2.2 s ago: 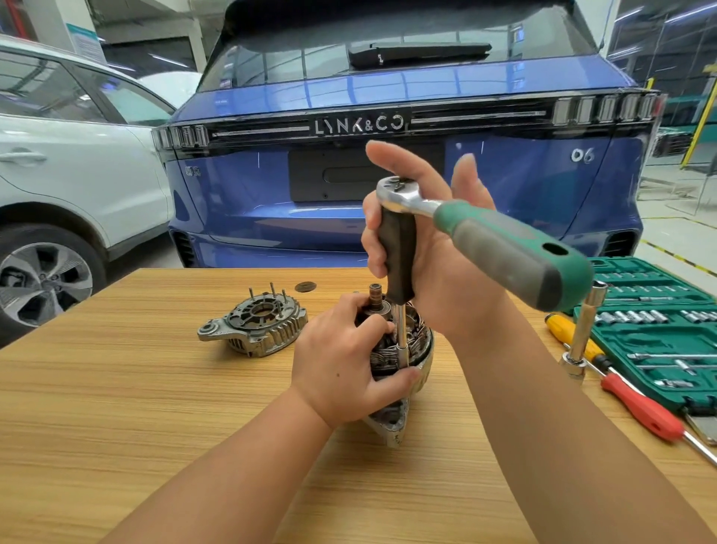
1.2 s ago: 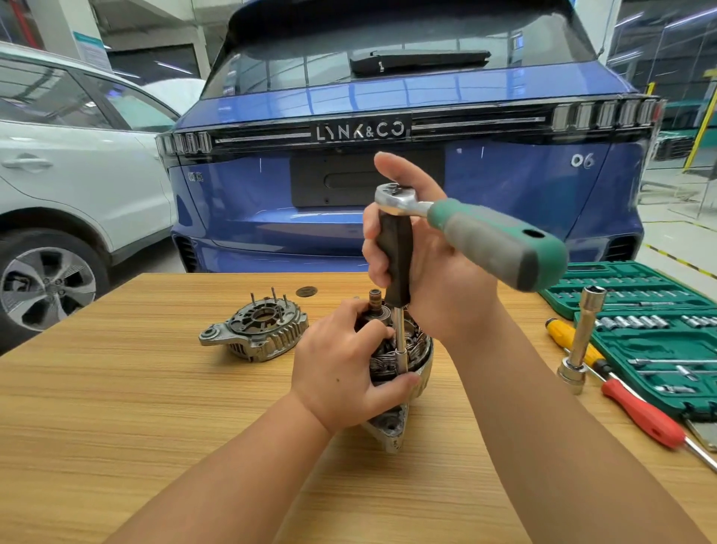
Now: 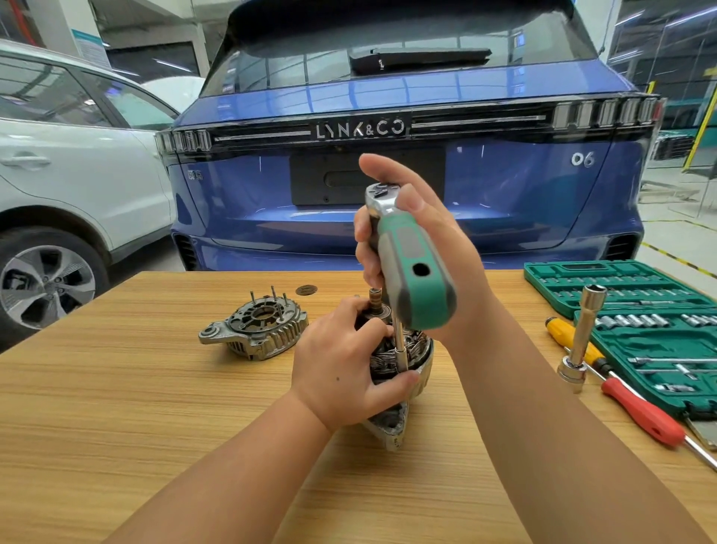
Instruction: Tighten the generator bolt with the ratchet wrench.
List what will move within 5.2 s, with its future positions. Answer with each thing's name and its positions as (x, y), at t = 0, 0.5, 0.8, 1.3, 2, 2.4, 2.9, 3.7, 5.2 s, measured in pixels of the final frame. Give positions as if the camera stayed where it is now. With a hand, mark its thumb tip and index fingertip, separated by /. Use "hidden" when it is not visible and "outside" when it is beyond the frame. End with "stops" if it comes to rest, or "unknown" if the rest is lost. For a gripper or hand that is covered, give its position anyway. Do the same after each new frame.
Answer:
green-handled ratchet wrench with socket extension: (391, 219) (433, 187) (420, 213) (398, 216) (399, 213) (397, 185) (437, 199) (414, 184) (441, 205)
right hand: (390, 191)/(352, 170) (379, 201)/(383, 188) (351, 219)/(357, 174) (389, 178)/(369, 183) (403, 208)/(367, 164) (378, 194)/(385, 204) (386, 219)/(363, 163) (371, 214)/(377, 192) (414, 172)/(377, 159)

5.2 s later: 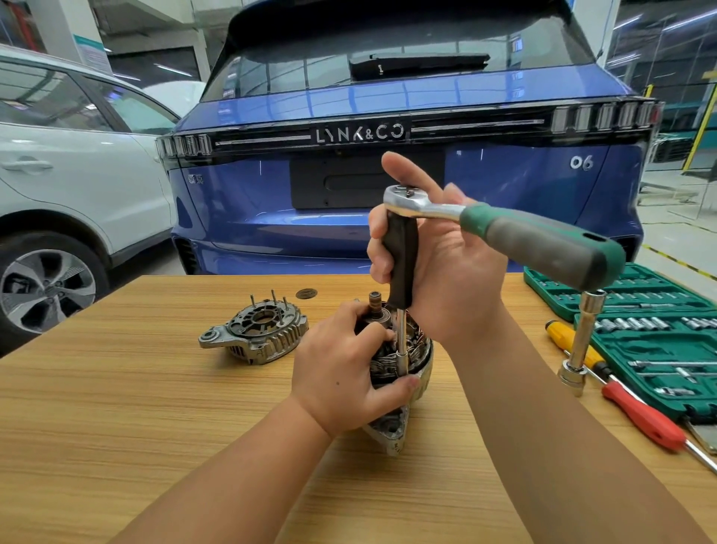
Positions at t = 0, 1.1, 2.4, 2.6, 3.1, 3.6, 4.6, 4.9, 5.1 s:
green-handled ratchet wrench with socket extension: (439, 211) (428, 208) (375, 197) (436, 193) (435, 212) (438, 194) (446, 227) (450, 194) (444, 200)
open generator body with copper windings: (391, 363) (390, 363) (391, 364) (391, 364) (391, 364) (390, 364) (387, 367) (378, 365) (373, 363)
left hand: (415, 371)/(385, 340) (414, 371)/(384, 340) (417, 372)/(387, 338) (415, 370)/(385, 336) (415, 370)/(384, 341) (414, 370)/(386, 335) (414, 377)/(382, 341) (400, 376)/(372, 302) (364, 401)/(340, 308)
right hand: (411, 178)/(376, 165) (420, 180)/(369, 174) (387, 189)/(383, 194) (388, 203)/(384, 188) (392, 206)/(374, 164) (392, 203)/(388, 189) (367, 209)/(369, 192) (371, 177)/(376, 158) (369, 182)/(373, 165)

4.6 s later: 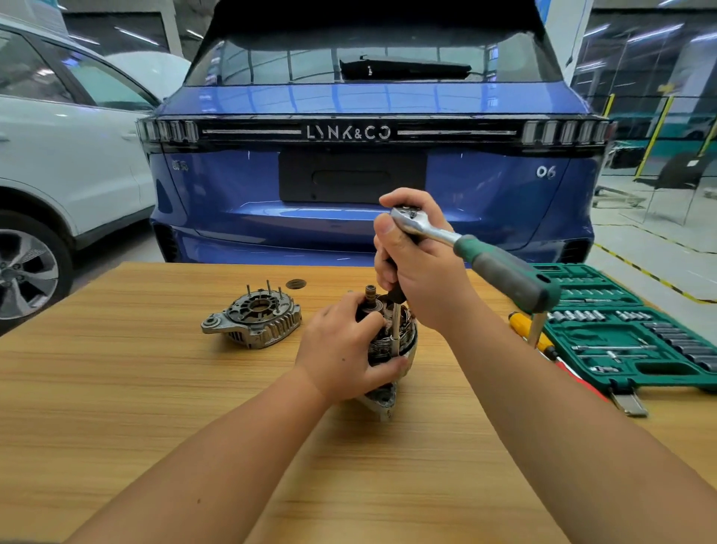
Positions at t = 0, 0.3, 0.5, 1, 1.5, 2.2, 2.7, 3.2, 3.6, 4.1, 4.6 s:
green-handled ratchet wrench with socket extension: (440, 236) (445, 210) (441, 215) (439, 219) (448, 216) (403, 194) (405, 197) (402, 201) (395, 198) (386, 199) (345, 205)
left hand: (404, 356)/(376, 327) (394, 355)/(370, 293) (363, 376)/(340, 297) (350, 362)/(334, 311) (371, 361)/(350, 329) (375, 359)/(351, 333) (377, 359)/(351, 333) (377, 358)/(351, 334) (378, 357)/(353, 336) stops
right hand: (377, 217)/(379, 204) (383, 193)/(387, 177) (381, 197)/(384, 182) (379, 201)/(383, 188) (386, 200)/(390, 189) (405, 176)/(382, 214) (400, 187)/(394, 208) (396, 190)/(387, 213) (388, 187)/(377, 211) (385, 188)/(347, 183) (333, 203)/(344, 204)

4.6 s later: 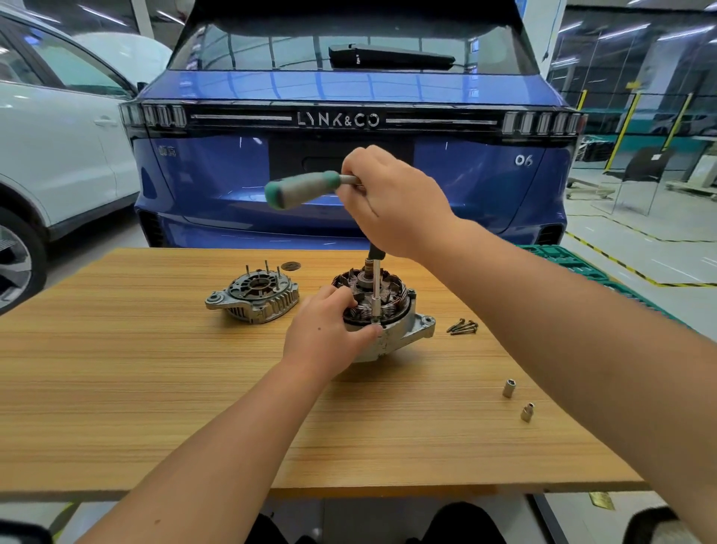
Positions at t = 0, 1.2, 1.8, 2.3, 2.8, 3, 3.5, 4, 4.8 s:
green-handled ratchet wrench with socket extension: (351, 181) (401, 179) (351, 182) (337, 172) (386, 180) (393, 179) (426, 184) (338, 179) (416, 185)
right hand: (341, 178)/(349, 181) (402, 157)/(404, 162) (343, 184)/(344, 164) (350, 172)/(368, 199) (374, 170)/(365, 175) (382, 166)/(368, 170) (393, 167)/(381, 155) (346, 175)/(341, 168) (401, 170)/(399, 173)

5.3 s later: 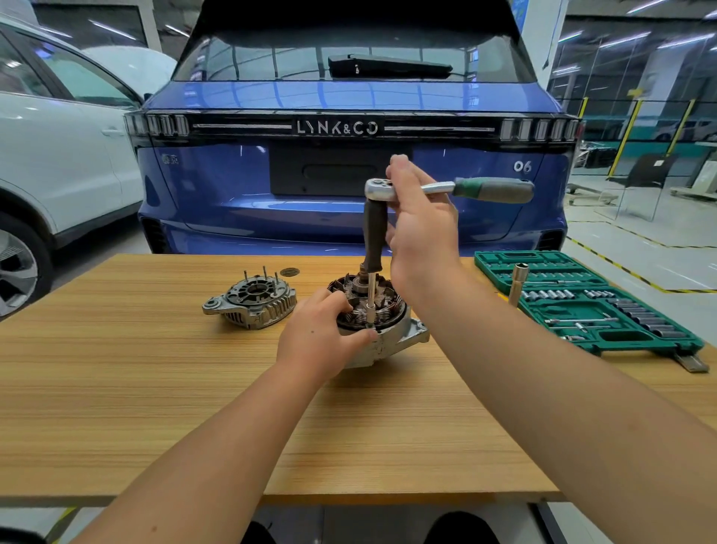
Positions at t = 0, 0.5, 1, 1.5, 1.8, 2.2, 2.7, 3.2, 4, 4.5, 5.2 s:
green-handled ratchet wrench with socket extension: (389, 191) (328, 189) (340, 174) (392, 186) (407, 190) (338, 189) (342, 174) (385, 186) (329, 187) (381, 188) (387, 207)
right hand: (391, 165)/(385, 167) (336, 193)/(334, 167) (355, 178)/(359, 201) (390, 167)/(385, 166) (377, 174)/(365, 170) (336, 191)/(340, 174) (353, 179)/(351, 197) (383, 169)/(381, 169) (341, 183)/(335, 181) (366, 180)/(358, 186) (366, 193)/(356, 190)

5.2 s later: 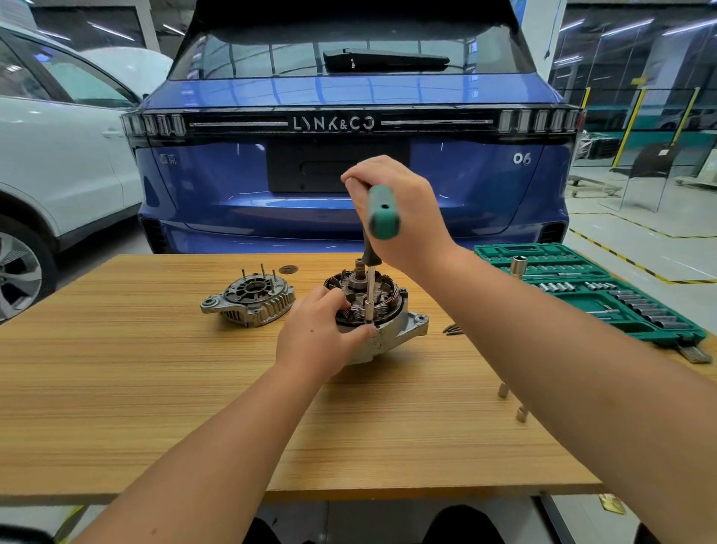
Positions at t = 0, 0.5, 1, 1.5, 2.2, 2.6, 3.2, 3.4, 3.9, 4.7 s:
green-handled ratchet wrench with socket extension: (380, 202) (321, 177) (375, 184) (402, 182) (329, 173) (370, 183) (401, 184) (367, 179) (317, 177) (409, 184)
right hand: (359, 187)/(348, 185) (331, 174)/(349, 204) (359, 175)/(354, 183) (372, 167)/(357, 159) (340, 170)/(364, 192) (356, 173)/(345, 180) (375, 178)/(363, 173) (363, 182)/(354, 171) (329, 175)/(358, 205) (376, 163)/(375, 158)

